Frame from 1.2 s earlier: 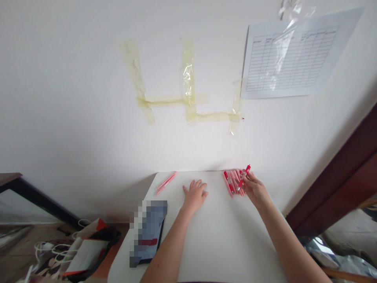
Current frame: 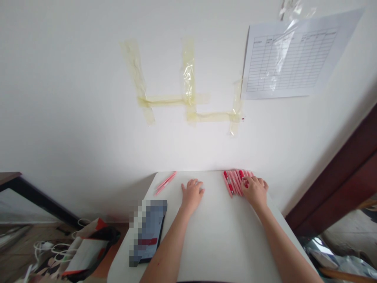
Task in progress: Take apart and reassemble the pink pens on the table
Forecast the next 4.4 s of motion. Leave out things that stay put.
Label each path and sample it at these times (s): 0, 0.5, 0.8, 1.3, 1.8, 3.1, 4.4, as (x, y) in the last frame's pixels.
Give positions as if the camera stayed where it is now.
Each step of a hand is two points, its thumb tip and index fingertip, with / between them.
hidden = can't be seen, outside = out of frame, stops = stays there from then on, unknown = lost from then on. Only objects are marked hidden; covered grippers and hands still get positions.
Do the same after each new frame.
pink pen barrel: (165, 185) (165, 185) (162, 189) (161, 192) (199, 183) (210, 189) (212, 190)
left hand: (202, 189)/(202, 183) (181, 183)/(174, 178) (181, 184)/(175, 179) (175, 184)/(178, 183) (201, 185)/(202, 184) (211, 192)/(212, 189) (213, 192)/(215, 191)
right hand: (244, 183)/(244, 178) (244, 182)/(243, 179) (243, 182)/(242, 178) (244, 181)/(244, 178) (232, 185)/(229, 180) (225, 189)/(222, 189) (227, 188)/(223, 188)

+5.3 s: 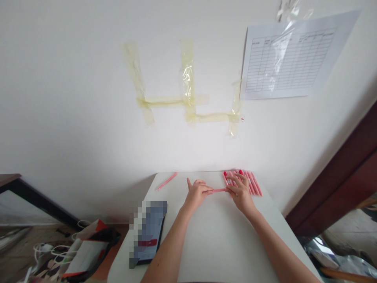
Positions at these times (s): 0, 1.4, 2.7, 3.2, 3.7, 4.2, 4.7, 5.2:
pink pen barrel: (211, 191) (210, 188) (210, 188) (210, 188) (210, 188) (210, 188) (206, 188) (204, 186)
left hand: (212, 192)/(215, 191) (211, 189)/(213, 189) (211, 189)/(212, 189) (211, 189)/(212, 188) (211, 189)/(212, 188) (211, 189)/(212, 188) (209, 188)/(210, 188) (205, 187)/(206, 187)

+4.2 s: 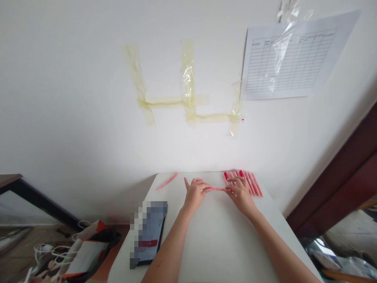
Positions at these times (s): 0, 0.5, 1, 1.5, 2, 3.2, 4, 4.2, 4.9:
pink pen barrel: (210, 189) (207, 188) (204, 187) (202, 186) (202, 186) (202, 186) (202, 186) (202, 186) (207, 190)
left hand: (211, 189)/(212, 189) (210, 188)/(211, 189) (205, 187)/(207, 187) (204, 187)/(205, 187) (204, 188)/(205, 188) (204, 187)/(205, 187) (205, 187)/(205, 187) (205, 187)/(205, 187) (210, 190)/(213, 189)
right hand: (226, 190)/(226, 189) (228, 188)/(227, 186) (232, 186)/(230, 184) (234, 185)/(232, 183) (227, 188)/(230, 189) (226, 190)/(228, 193) (225, 191)/(229, 194) (225, 191)/(229, 193) (227, 189)/(225, 187)

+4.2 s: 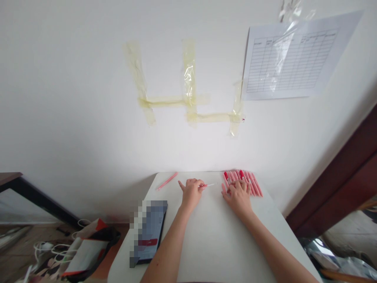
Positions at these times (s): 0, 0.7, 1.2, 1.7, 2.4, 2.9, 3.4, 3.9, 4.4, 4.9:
thin white pen refill: (211, 185) (217, 187) (213, 184) (211, 182) (211, 182) (211, 182) (216, 190) (216, 189) (219, 186) (216, 185)
left hand: (205, 187)/(205, 187) (209, 190)/(213, 189) (205, 188)/(210, 186) (203, 187)/(208, 184) (203, 187)/(208, 184) (203, 187)/(208, 184) (209, 190)/(212, 190) (206, 188)/(210, 189) (196, 185)/(200, 183) (197, 185)/(201, 183)
right hand: (224, 190)/(229, 193) (226, 188)/(225, 186) (229, 186)/(228, 185) (225, 192)/(224, 194) (224, 192)/(224, 194) (225, 189)/(224, 188) (224, 190)/(221, 185) (226, 189)/(224, 188) (228, 188)/(229, 190) (222, 195)/(224, 198)

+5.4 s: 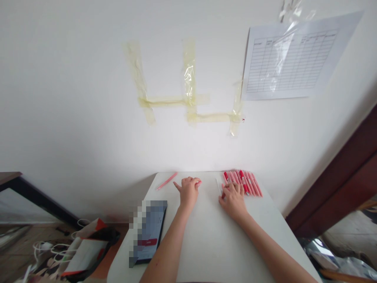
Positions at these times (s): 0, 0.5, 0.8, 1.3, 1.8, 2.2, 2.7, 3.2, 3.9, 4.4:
pink pen barrel: (198, 182) (198, 182) (203, 185) (210, 192) (210, 189) (211, 187) stops
left hand: (197, 185)/(201, 183) (197, 185)/(201, 183) (204, 186)/(206, 184) (213, 193)/(214, 193) (209, 193)/(210, 188) (205, 189)/(206, 186) (207, 186)/(208, 184) (207, 183)/(209, 180) (205, 183)/(206, 182) (202, 182)/(203, 182)
right hand: (222, 196)/(223, 196) (221, 194)/(224, 195) (223, 191)/(222, 188) (218, 194)/(216, 189) (221, 191)/(220, 188) (223, 190)/(222, 188) (222, 191)/(221, 189) stops

